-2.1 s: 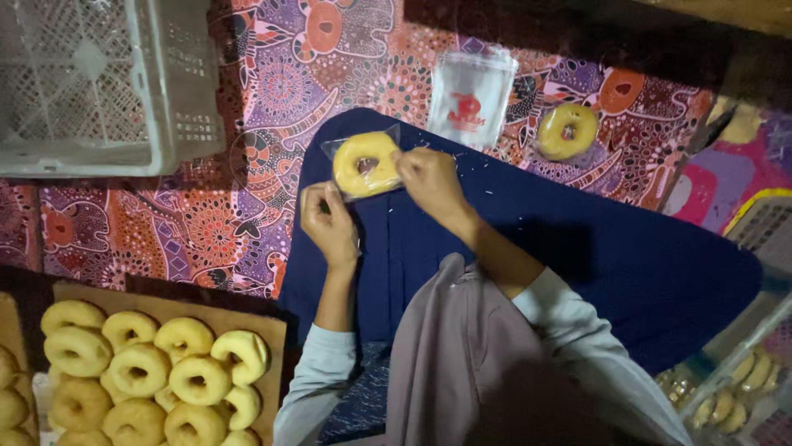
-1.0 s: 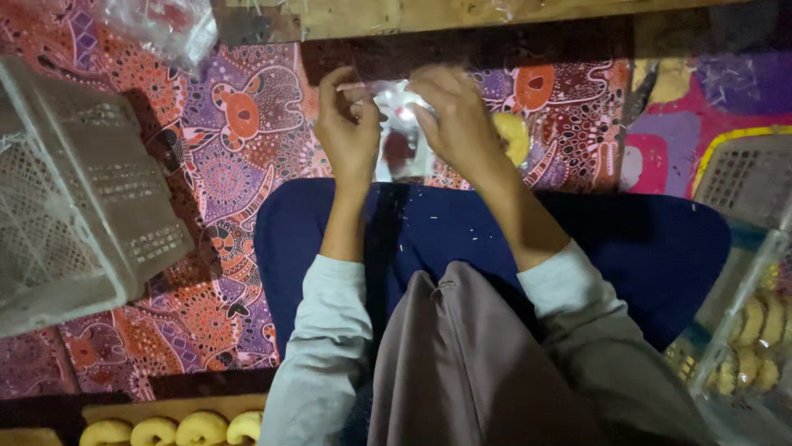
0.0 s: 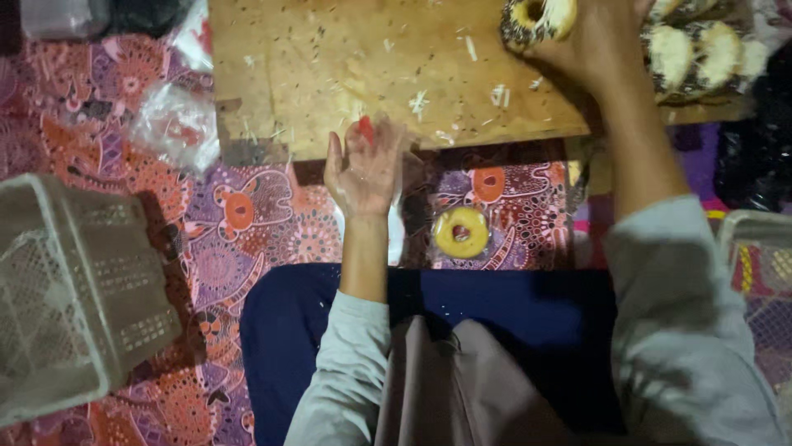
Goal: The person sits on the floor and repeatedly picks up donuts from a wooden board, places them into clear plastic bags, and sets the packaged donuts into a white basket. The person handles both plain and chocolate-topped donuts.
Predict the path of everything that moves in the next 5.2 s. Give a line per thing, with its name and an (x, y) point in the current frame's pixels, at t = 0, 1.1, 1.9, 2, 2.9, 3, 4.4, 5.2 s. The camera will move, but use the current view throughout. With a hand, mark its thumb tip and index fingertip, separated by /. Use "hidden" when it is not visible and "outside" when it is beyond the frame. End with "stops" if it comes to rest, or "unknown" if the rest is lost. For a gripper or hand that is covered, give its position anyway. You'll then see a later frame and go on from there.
chocolate and cheese topped donut: (538, 17) (284, 360) (249, 387) (285, 363) (433, 260) (456, 245) hidden hidden
clear plastic bag with red logo: (371, 146) (296, 340) (250, 372) (293, 352) (432, 257) (454, 246) hidden hidden
clear plastic bag with red logo: hidden hidden hidden hidden hidden hidden (368, 226) (398, 237)
left hand: (330, 135)/(350, 125) (271, 357)/(271, 342) (250, 406)/(245, 390) (241, 393)/(220, 381) (389, 274)/(387, 273) (405, 252)/(404, 247) (359, 219)/(353, 209) (396, 230)/(399, 215)
right hand: (534, 57)/outside (320, 340)/(319, 317) (318, 379)/(304, 325) (319, 350)/(310, 320) (444, 249)/(439, 235) (461, 238)/(467, 225) (550, 285)/(549, 261) (425, 248)/(413, 228)

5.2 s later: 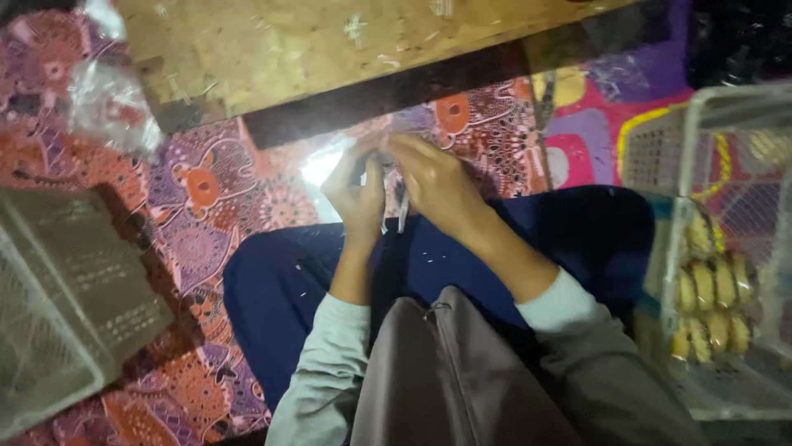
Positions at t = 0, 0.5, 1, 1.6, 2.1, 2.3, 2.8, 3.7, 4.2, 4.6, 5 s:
chocolate and cheese topped donut: hidden outside outside (521, 62) (403, 92) (307, 228) (248, 365) (249, 328) (377, 215) (451, 161) (451, 161)
clear plastic bag with red logo: (371, 161) (477, 38) (449, 32) (409, 24) (392, 100) (297, 231) (240, 357) (248, 323) (374, 216) (454, 162) (454, 162)
clear plastic bag with red logo: hidden hidden hidden hidden hidden hidden hidden hidden hidden (363, 166) (351, 154)
left hand: (370, 158)/(369, 141) (411, 38)/outside (391, 16)/(403, 9) (355, 41)/(388, 6) (448, 171)/(392, 116) (344, 250)/(339, 234) (269, 307)/(271, 297) (251, 321)/(263, 318) (343, 221)/(336, 219) (353, 168)/(351, 157) (329, 154)/(327, 146)
right hand: (398, 164)/(382, 142) (432, 130)/(427, 80) (574, 5)/outside (499, 107)/(538, 22) (410, 133)/(432, 63) (361, 220)/(349, 182) (277, 331)/(253, 323) (302, 261)/(305, 264) (405, 181)/(403, 172) (417, 141)/(423, 121) (345, 126)/(355, 96)

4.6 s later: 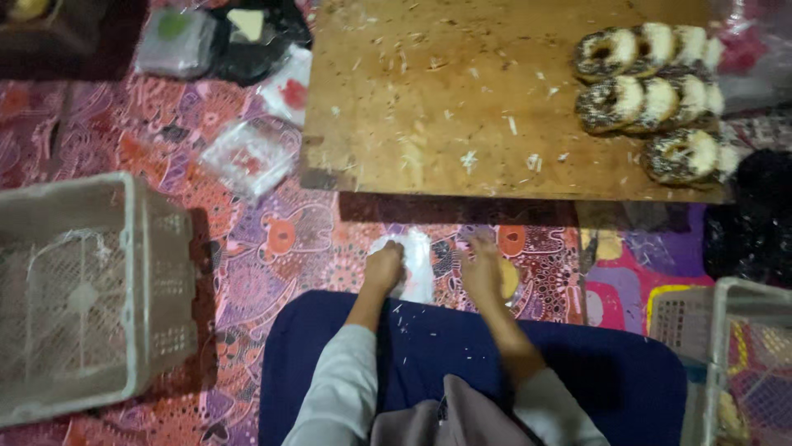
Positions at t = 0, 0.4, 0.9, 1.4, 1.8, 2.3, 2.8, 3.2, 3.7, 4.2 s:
chocolate and cheese topped donut: (681, 157) (681, 157) (681, 157) (681, 157) (681, 157) (667, 169) (533, 199) (495, 199) (407, 278) (321, 397)
clear plastic bag with red logo: (406, 263) (402, 250) (397, 247) (436, 246) (514, 214) (516, 192) (500, 183) (485, 175) (405, 269) (328, 378)
left hand: (397, 262)/(398, 252) (384, 245)/(384, 238) (387, 233)/(369, 221) (424, 222)/(423, 216) (498, 196)/(488, 179) (481, 160)/(505, 162) (451, 191)/(475, 167) (475, 239)/(443, 212) (428, 322)/(424, 298) (301, 373)/(304, 362)
right hand: (462, 254)/(470, 239) (406, 226)/(419, 206) (403, 235)/(403, 230) (463, 246)/(459, 223) (508, 247)/(505, 224) (637, 203)/(679, 149) (508, 235)/(547, 185) (481, 229)/(520, 178) (424, 292)/(423, 248) (326, 390)/(312, 375)

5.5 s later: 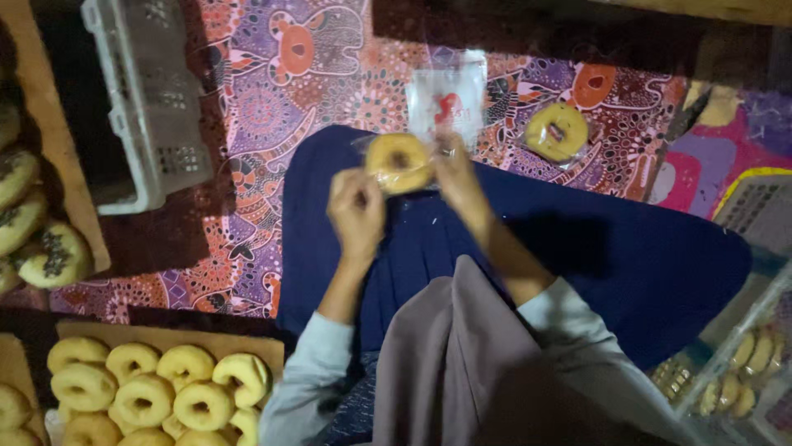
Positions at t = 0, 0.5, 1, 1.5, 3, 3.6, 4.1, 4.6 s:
chocolate and cheese topped donut: (398, 162) (591, 128) stops
clear plastic bag with red logo: (398, 162) (590, 131) stops
clear plastic bag with red logo: (445, 105) (452, 107) (435, 90) (436, 102) (458, 122) (451, 129) (526, 107) outside
left hand: (377, 179)/(377, 184) (442, 101)/(434, 85) (419, 69)/(415, 67) (412, 90)/(415, 89) (438, 111)/(442, 103) (442, 146)/(440, 143) (500, 113)/(502, 102) outside
right hand: (434, 154)/(441, 137) (547, 99)/(567, 73) (463, 78)/(457, 81) (461, 108)/(457, 72) (481, 127)/(472, 98) (510, 145)/(520, 105) (548, 134)/(550, 103) outside

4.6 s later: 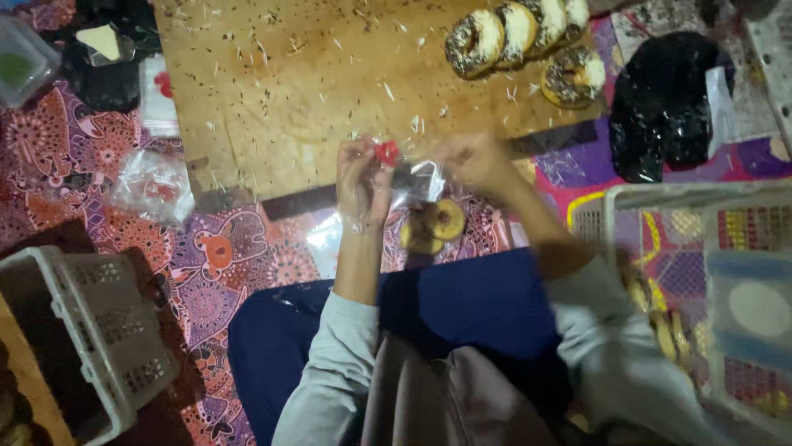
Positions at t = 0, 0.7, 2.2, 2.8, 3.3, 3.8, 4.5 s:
chocolate and cheese topped donut: (476, 43) (415, 178) (276, 404) (274, 380) (311, 393) (309, 402) (282, 386)
clear plastic bag with red logo: (377, 167) (350, 165) (291, 373) (291, 357) (325, 379) (326, 387) (293, 376)
clear plastic bag with red logo: (427, 177) hidden (386, 245) stops
left hand: (366, 151)/(358, 143) (314, 161)/(327, 139) (276, 374)/(280, 366) (270, 391)/(264, 371) (296, 363)/(304, 356) (301, 371)/(312, 368) (268, 403)/(275, 405)
right hand: (428, 157)/(429, 144) (418, 210)/(432, 151) (288, 376)/(278, 372) (331, 360)/(321, 324) (330, 339)/(320, 346) (319, 356)/(324, 360) (318, 364)/(326, 363)

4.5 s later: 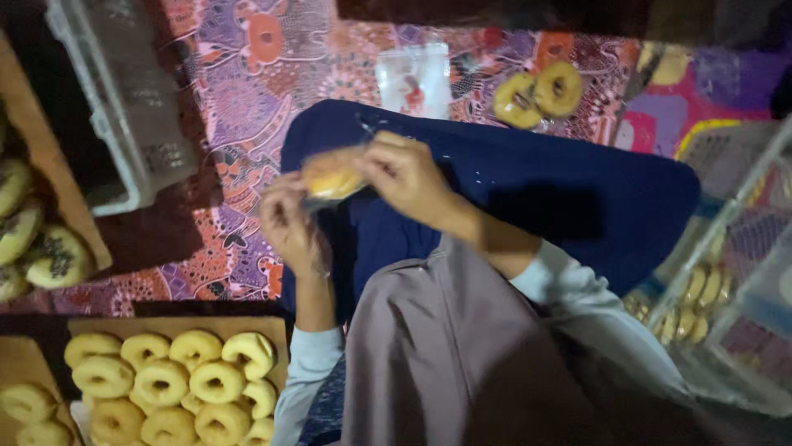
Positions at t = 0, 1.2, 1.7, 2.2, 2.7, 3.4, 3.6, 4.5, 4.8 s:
chocolate and cheese topped donut: (519, 100) (481, 88) (610, 133) outside hidden hidden hidden hidden hidden
clear plastic bag with red logo: (519, 100) (481, 88) (610, 133) outside hidden hidden hidden hidden hidden
chocolate and cheese topped donut: (558, 88) (520, 84) (612, 145) outside hidden hidden hidden hidden hidden
clear plastic bag with red logo: (558, 88) (520, 84) (612, 145) outside hidden hidden hidden hidden hidden
chocolate and cheese topped donut: (334, 175) (515, 103) (597, 163) (774, 176) hidden hidden hidden (654, 203) (649, 199)
clear plastic bag with red logo: (334, 175) (511, 106) (595, 161) (774, 176) hidden hidden hidden (658, 204) (654, 196)
clear plastic bag with red logo: (491, 50) (491, 50) (491, 50) (491, 50) (491, 50) (491, 50) (588, 70) (635, 87) (635, 87)
left hand: (302, 195)/(307, 201) (481, 97)/(480, 81) (591, 130)/(598, 105) (483, 3)/outside (474, 15)/(475, 11) (588, 122)/(581, 125) (555, 114)/(554, 95) (670, 192)/(666, 181) (659, 196)/(657, 178)
right hand: (367, 169)/(373, 172) (549, 88)/(544, 76) (620, 168)/(632, 144) (700, 203)/(727, 185) (687, 225)/(703, 214) (589, 242)/(602, 212) (698, 190)/(762, 190) (702, 216)/(702, 192) (685, 191)/(694, 187)

